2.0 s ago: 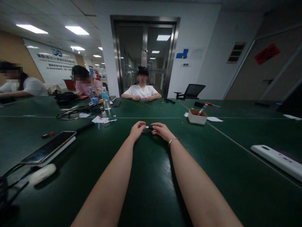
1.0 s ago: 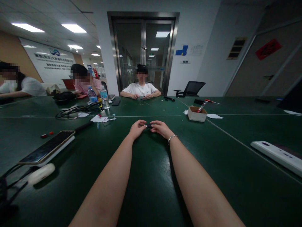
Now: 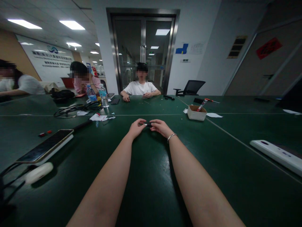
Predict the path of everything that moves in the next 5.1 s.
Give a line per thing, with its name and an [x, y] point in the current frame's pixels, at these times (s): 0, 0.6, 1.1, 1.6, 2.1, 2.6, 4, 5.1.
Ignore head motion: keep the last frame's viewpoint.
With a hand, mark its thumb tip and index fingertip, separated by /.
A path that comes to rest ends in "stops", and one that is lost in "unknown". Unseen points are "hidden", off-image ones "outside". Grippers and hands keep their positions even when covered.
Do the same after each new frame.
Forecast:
left hand: [146, 125]/[146, 122] [144, 124]/[146, 123] [145, 124]/[145, 122] [146, 125]/[146, 123] [147, 126]/[147, 124] [146, 124]/[146, 124] [145, 121]/[144, 128] [146, 123]/[147, 123]

